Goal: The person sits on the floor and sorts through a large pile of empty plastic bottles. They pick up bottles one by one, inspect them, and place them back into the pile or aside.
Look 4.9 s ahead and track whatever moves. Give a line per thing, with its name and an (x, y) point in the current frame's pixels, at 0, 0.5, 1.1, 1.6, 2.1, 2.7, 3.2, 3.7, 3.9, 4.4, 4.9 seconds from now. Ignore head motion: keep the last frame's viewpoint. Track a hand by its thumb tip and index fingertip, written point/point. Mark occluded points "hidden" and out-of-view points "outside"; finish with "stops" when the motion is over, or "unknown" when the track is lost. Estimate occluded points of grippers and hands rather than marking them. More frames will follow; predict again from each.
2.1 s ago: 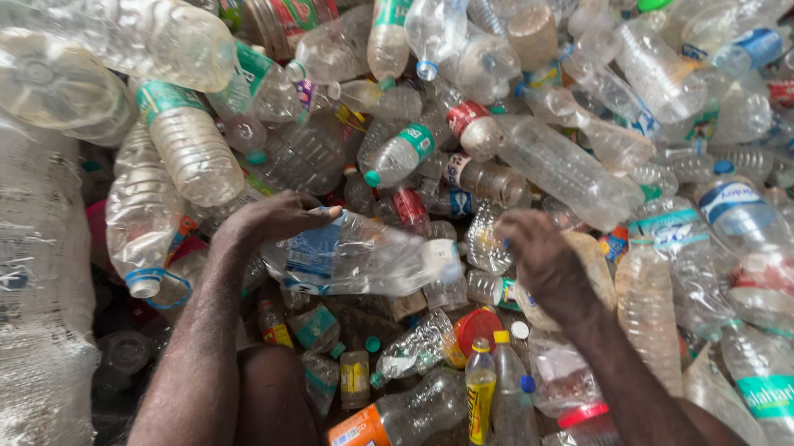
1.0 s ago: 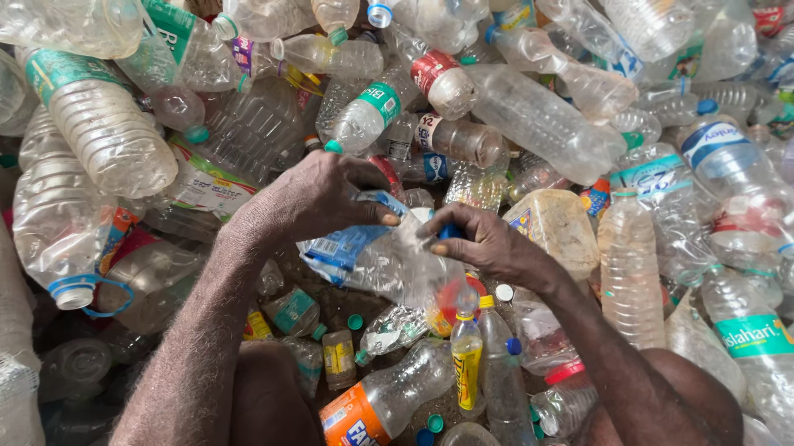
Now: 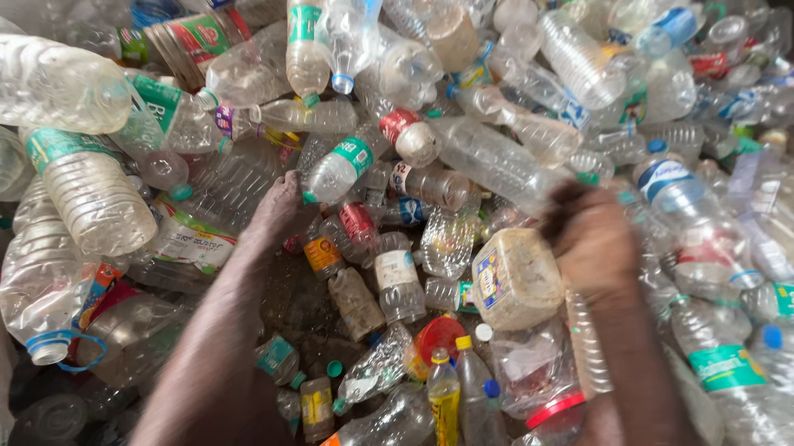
clear Bisleri bottle with green label: (345, 165) (345, 135) (404, 275) (345, 224) (360, 260) (374, 255) (484, 196) (610, 130) stops
small bottle with orange label: (320, 248) (320, 248) (320, 248) (320, 248) (320, 248) (320, 248) (320, 248) (320, 248) (300, 207) (392, 232) (396, 205)
left hand: (317, 209)/(295, 186) (326, 163)/(306, 160) (452, 235)/(448, 196) (398, 256)/(397, 171) (398, 280)/(391, 202) (391, 274)/(388, 194) (298, 179)/(275, 167) (321, 235)/(291, 216) (314, 234)/(277, 227) (335, 267)/(348, 233) (361, 211)/(372, 179)
right hand: (597, 197)/(566, 199) (463, 267)/(472, 237) (440, 240)/(453, 203) (461, 207)/(457, 203) (453, 204)/(445, 204) (454, 226)/(452, 206) (566, 167)/(542, 177) (469, 205)/(457, 213) (456, 212)/(444, 219) (434, 210)/(442, 197) (486, 206)/(475, 213)

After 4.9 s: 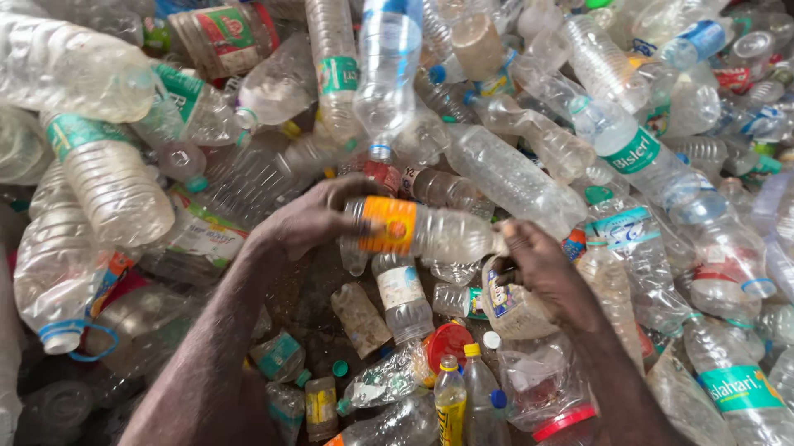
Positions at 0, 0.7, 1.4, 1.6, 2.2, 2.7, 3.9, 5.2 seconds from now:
small bottle with orange label: (422, 230) (446, 195) (421, 265) (421, 269) hidden hidden hidden hidden
dirty Bisleri bottle with green label: hidden (307, 271) (307, 271) (307, 271) (331, 272) (411, 232) (295, 206) hidden
clear bottle with red label: (377, 173) (377, 173) (377, 173) (377, 173) (377, 173) hidden hidden (387, 187)
left hand: (380, 228)/(391, 195) (387, 125)/(385, 143) (455, 236)/(435, 182) (394, 197)/(375, 178) (369, 250)/(337, 206) (399, 168)/(401, 142) (390, 125)/(329, 91) (402, 217)/(365, 197)
right hand: (503, 228)/(491, 233) (533, 227)/(537, 212) (429, 305)/(440, 244) (430, 309)/(436, 254) (661, 213)/(613, 210) (422, 324)/(418, 313) (404, 298)/(429, 236) (462, 319)/(471, 288)

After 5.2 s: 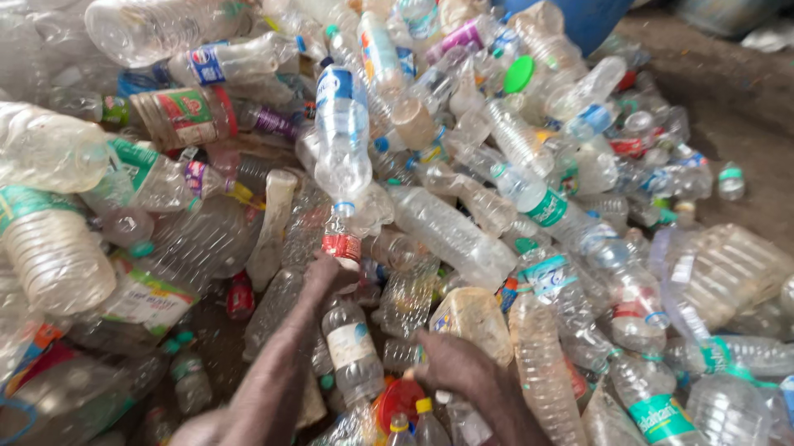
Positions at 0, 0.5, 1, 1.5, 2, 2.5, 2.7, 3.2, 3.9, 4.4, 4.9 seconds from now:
clear bottle with red label: (341, 245) (315, 308) (340, 305) hidden hidden hidden hidden hidden hidden hidden hidden
clear ribbed bottle without label: hidden (305, 251) (305, 251) (305, 251) (305, 251) (392, 324) (422, 304) hidden hidden hidden hidden
ribbed bottle with teal label: (52, 250) (52, 250) (52, 250) (52, 250) (52, 250) (52, 250) (52, 250) (52, 250) (214, 253) (279, 270) (346, 280)
green bottle cap: hidden hidden hidden hidden hidden hidden hidden hidden hidden (302, 196) (447, 289)
left hand: (356, 275)/(319, 256) (225, 351)/(255, 294) (241, 324)/(273, 266) (269, 333)/(266, 312) (312, 351)/(302, 317) (393, 301)/(378, 290) (406, 250)/(402, 240) (137, 196)/(86, 176) (222, 250)/(210, 250) (290, 268)/(281, 231) (363, 310)/(394, 251)
right hand: (413, 376)/(421, 343) (423, 319)/(431, 301) (423, 313)/(422, 295) (560, 249)/(504, 263) (429, 294)/(422, 300) (412, 321)/(423, 287) (423, 324)/(429, 280) (580, 241)/(568, 235) (418, 268)/(410, 272) (403, 289)/(402, 287) (462, 254)/(456, 279)

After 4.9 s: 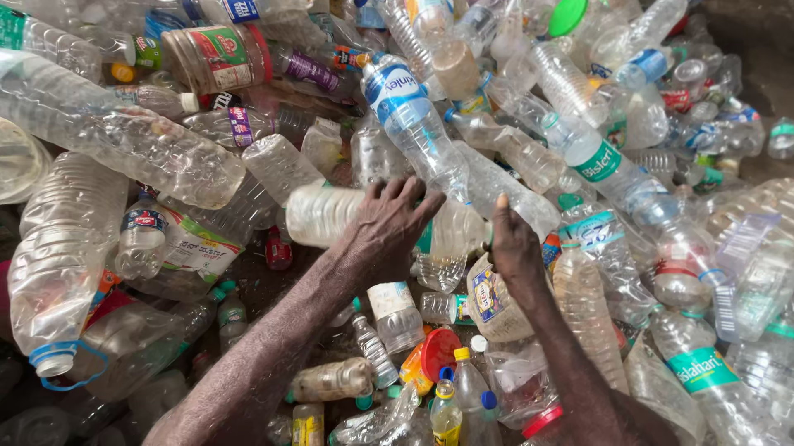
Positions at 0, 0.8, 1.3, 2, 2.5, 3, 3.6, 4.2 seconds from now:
ribbed bottle with teal label: (385, 223) (375, 286) (381, 274) hidden hidden hidden hidden hidden
small bottle with light blue label: hidden hidden hidden (308, 319) (290, 322) (377, 289) (436, 248) (437, 227)
green bottle cap: (489, 232) (482, 234) (478, 236) (615, 225) hidden hidden hidden hidden
left hand: (405, 252)/(438, 192) (428, 299)/(445, 218) (426, 287)/(437, 218) (332, 261)/(328, 252) (347, 323)/(351, 297) (433, 291)/(445, 230) (443, 268)/(458, 219) (473, 236)/(484, 220)
right hand: (504, 197)/(493, 223) (465, 225)/(468, 234) (477, 246)/(471, 225) (694, 204)/(636, 179) (688, 196)/(664, 198) (452, 247)/(459, 238) (514, 217)/(506, 249) (533, 219)/(513, 267)

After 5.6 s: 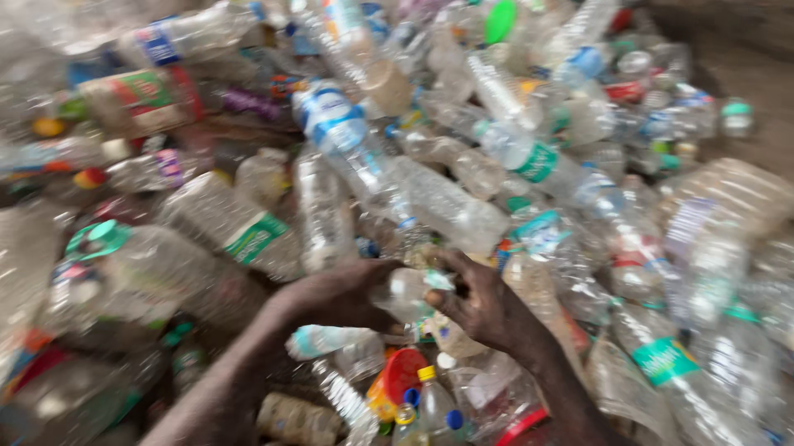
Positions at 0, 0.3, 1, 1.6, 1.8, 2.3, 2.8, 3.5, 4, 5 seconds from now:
small bottle with light blue label: (366, 312) (505, 190) hidden hidden hidden hidden hidden hidden hidden hidden
large bottle with green cap and handle: (186, 279) (186, 279) (251, 269) (290, 328) (271, 318) (293, 279) (303, 242) (345, 302) (361, 252) (727, 412)
left hand: (395, 332)/(404, 273) (234, 200)/(203, 178) (279, 242)/(271, 198) (373, 286)/(375, 247) (336, 278)/(344, 260) (340, 314)/(326, 219) (336, 270)/(350, 207) (358, 330)/(370, 240) (367, 291)/(381, 207) (348, 238)/(287, 217)
right hand: (436, 298)/(436, 258) (620, 220)/(595, 214) (403, 259)/(403, 257) (364, 287)/(361, 297) (333, 317)/(338, 292) (371, 246)/(377, 250) (442, 217)/(446, 236) (444, 250)/(440, 239) (464, 253)/(466, 237) (531, 217)/(510, 221)

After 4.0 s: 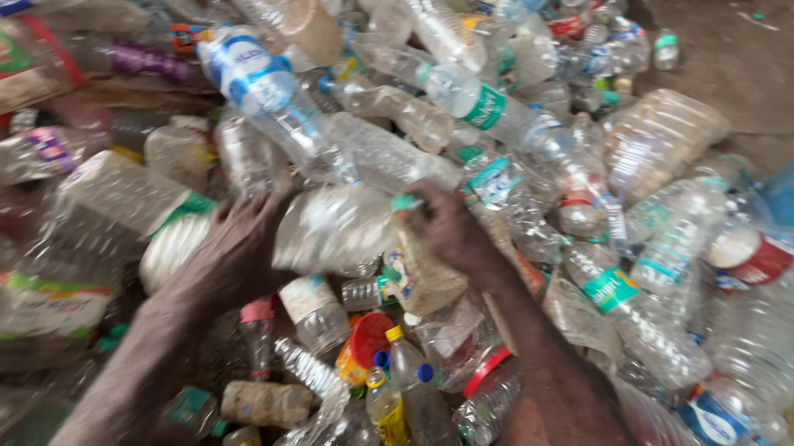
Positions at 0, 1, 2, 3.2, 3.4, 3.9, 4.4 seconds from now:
large bottle with green cap and handle: (285, 235) (657, 333) stops
large smooth bottle with blue cap: (252, 159) (250, 184) (322, 203) (285, 231) (287, 242) (282, 210) (308, 216)
left hand: (301, 276)/(298, 181) (276, 215)/(198, 202) (333, 275)/(295, 186) (292, 271)/(291, 180) (303, 288)/(291, 188) (282, 257)/(302, 166) (312, 265)/(310, 162)
right hand: (400, 217)/(401, 199) (464, 169)/(444, 175) (356, 275)/(352, 200) (418, 215)/(418, 194) (413, 225)/(409, 193) (428, 219)/(432, 197) (447, 210)/(455, 190)

